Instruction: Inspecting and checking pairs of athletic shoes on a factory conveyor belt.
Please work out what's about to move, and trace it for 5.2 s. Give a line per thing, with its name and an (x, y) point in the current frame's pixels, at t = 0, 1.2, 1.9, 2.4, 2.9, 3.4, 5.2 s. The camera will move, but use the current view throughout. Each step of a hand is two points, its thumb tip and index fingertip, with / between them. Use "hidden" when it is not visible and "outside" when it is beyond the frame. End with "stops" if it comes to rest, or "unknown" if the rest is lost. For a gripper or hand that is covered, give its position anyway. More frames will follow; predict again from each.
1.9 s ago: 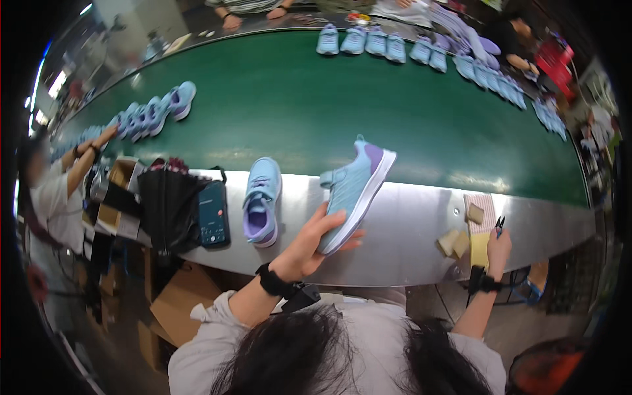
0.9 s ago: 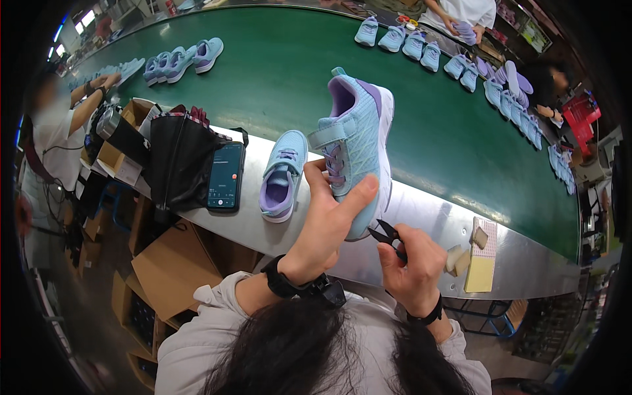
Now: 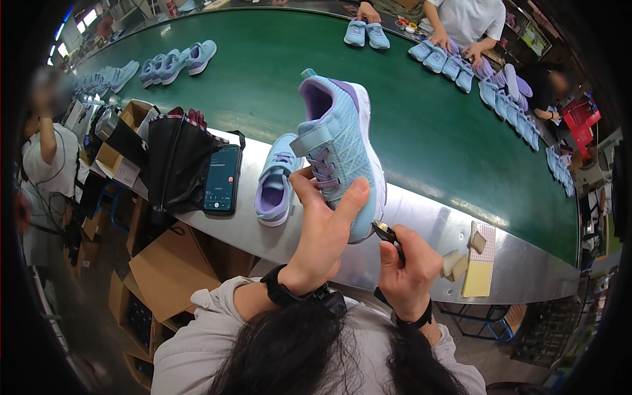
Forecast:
light blue and purple sneaker: (341, 153) (343, 156) (336, 154) (339, 153) (342, 150) (342, 149) (346, 228)
left hand: (361, 180)/(326, 166) (354, 176)/(329, 165) (356, 179)/(322, 167) (358, 182)/(321, 165) (363, 182)/(321, 164) (364, 183)/(320, 164) (316, 206)/(320, 182)
right hand: (378, 240)/(391, 233) (380, 241)/(381, 240) (373, 243)/(389, 233) (373, 244)/(386, 237) (374, 242)/(388, 239) (375, 245)/(390, 239) (381, 234)/(368, 235)

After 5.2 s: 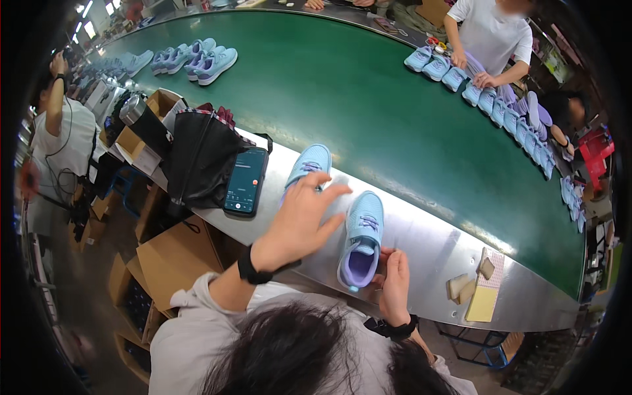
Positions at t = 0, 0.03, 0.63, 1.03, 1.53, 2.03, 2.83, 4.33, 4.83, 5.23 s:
light blue and purple sneaker: (362, 240) (362, 239) (340, 212) (342, 209) (314, 79) (291, 92) (286, 88) (262, 67) stops
light blue and purple sneaker: (309, 172) (309, 172) (298, 189) (307, 189) (298, 70) (257, 63) stops
blue thread snips with black blades: hidden hidden (431, 246) (463, 261) (473, 264) (488, 277) stops
light blue and purple sneaker: hidden hidden hidden (441, 62) (441, 62) (441, 62) (441, 62) (441, 62) (441, 62) (423, 52)
left hand: (341, 217)/(348, 195) (335, 225)/(340, 199) (327, 262)/(335, 232) (334, 257)/(326, 236) (312, 82)/(300, 57) (395, 171)/(393, 173) (271, 100)/(268, 92) (404, 135)/(396, 127) (409, 145)/(408, 149) (411, 151)/(408, 153)
right hand: (397, 249)/(383, 248) (397, 248)/(383, 247) (427, 249)/(434, 241) (451, 268)/(466, 257) (442, 272)/(459, 260) (406, 261)/(417, 247) (402, 266)/(411, 253) (413, 224)/(413, 211) (437, 102)/(442, 96) (423, 63)/(436, 67)

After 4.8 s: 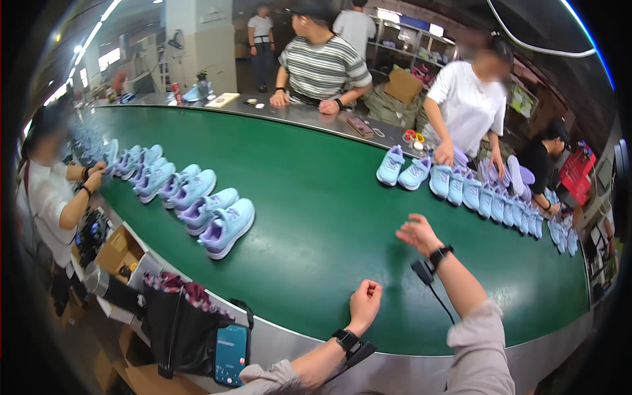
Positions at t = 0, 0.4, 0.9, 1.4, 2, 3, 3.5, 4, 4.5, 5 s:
light blue and purple sneaker: (391, 166) (385, 163) (396, 285) (415, 325) outside outside outside outside outside outside
light blue and purple sneaker: (415, 173) (414, 174) (394, 250) (403, 271) (348, 353) (366, 386) outside outside outside outside
left hand: (378, 286)/(377, 289) (380, 295)/(377, 296) (361, 284)/(355, 283) (363, 305)/(362, 305) (343, 381)/(330, 364) outside/(336, 386) outside outside/(351, 391) outside outside
right hand: (405, 226)/(410, 215) (387, 176)/(401, 175) (426, 283)/(423, 270) (395, 302)/(389, 295) (393, 393)/(393, 390) outside/(440, 376) outside/(437, 390) outside/(421, 389) outside outside

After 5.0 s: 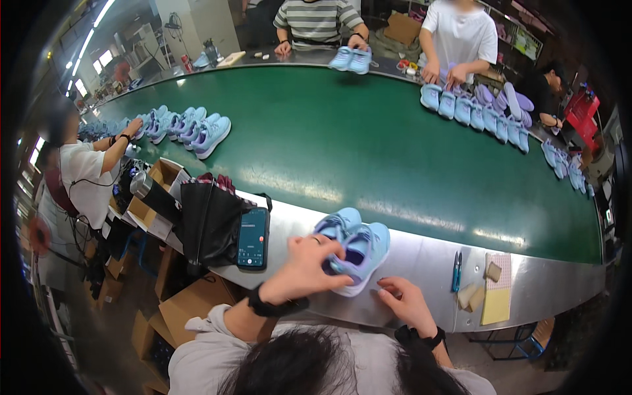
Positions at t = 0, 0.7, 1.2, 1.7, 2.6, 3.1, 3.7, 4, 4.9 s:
light blue and purple sneaker: (362, 256) (269, 106) stops
light blue and purple sneaker: (336, 229) (250, 101) stops
left hand: (347, 281)/(339, 258) (359, 213)/(354, 212) (367, 217)/(365, 216) (367, 220)/(364, 221) unknown
right hand: (382, 292)/(382, 283) (380, 279)/(377, 278) (376, 218)/(371, 221) (376, 225)/(372, 227) (378, 226)/(374, 229) (379, 226)/(375, 229) (381, 227)/(377, 229) (384, 226)/(379, 229) (394, 183)/(391, 181)

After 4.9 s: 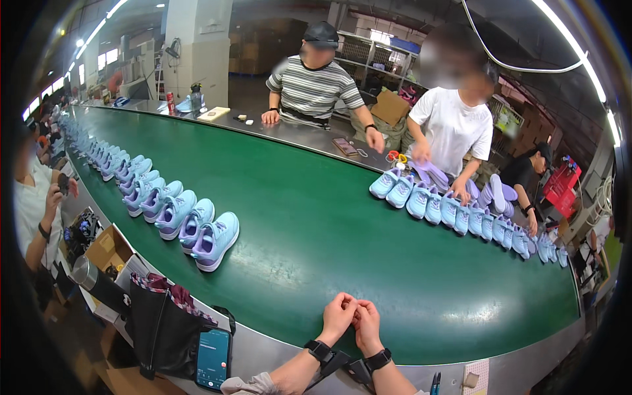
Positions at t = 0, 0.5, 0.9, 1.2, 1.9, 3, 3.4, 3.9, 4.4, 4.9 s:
right hand: (358, 305)/(355, 302) (346, 305)/(346, 304) (346, 303)/(347, 306) (348, 305)/(348, 313) (351, 304)/(351, 313) (353, 304)/(353, 313) (354, 304)/(353, 313) (349, 305)/(349, 313) (346, 308)/(350, 315) (351, 308)/(355, 312)

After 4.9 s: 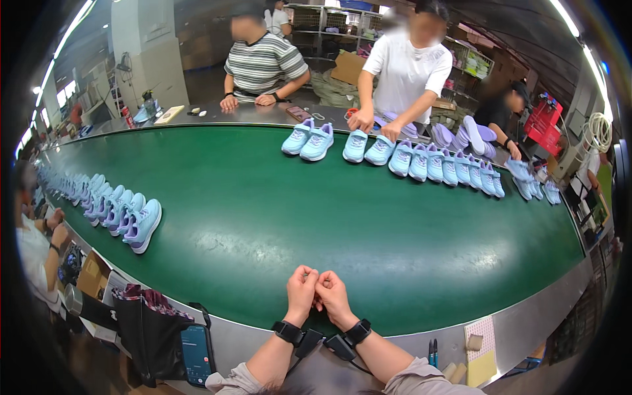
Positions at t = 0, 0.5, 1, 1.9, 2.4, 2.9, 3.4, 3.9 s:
light blue and purple sneaker: (355, 145) (355, 145) (355, 145) (320, 139) (314, 141) (294, 186) (293, 346) (311, 372)
light blue and purple sneaker: (380, 149) (380, 149) (380, 149) (348, 144) (344, 145) (320, 163) (372, 364) (354, 366)
left hand: (314, 271)/(314, 278) (299, 269)/(302, 274) (346, 297)/(348, 293) (345, 288)/(347, 297) (344, 288)/(343, 295) (329, 278)/(327, 281) (270, 298)/(277, 289) (316, 375)/(296, 354)
right hand: (313, 280)/(318, 284) (310, 247)/(311, 241) (279, 150)/(289, 143) (341, 153)/(358, 152) (337, 155)/(357, 151) (347, 202)/(349, 185) (400, 304)/(366, 300) (377, 345)/(381, 328)

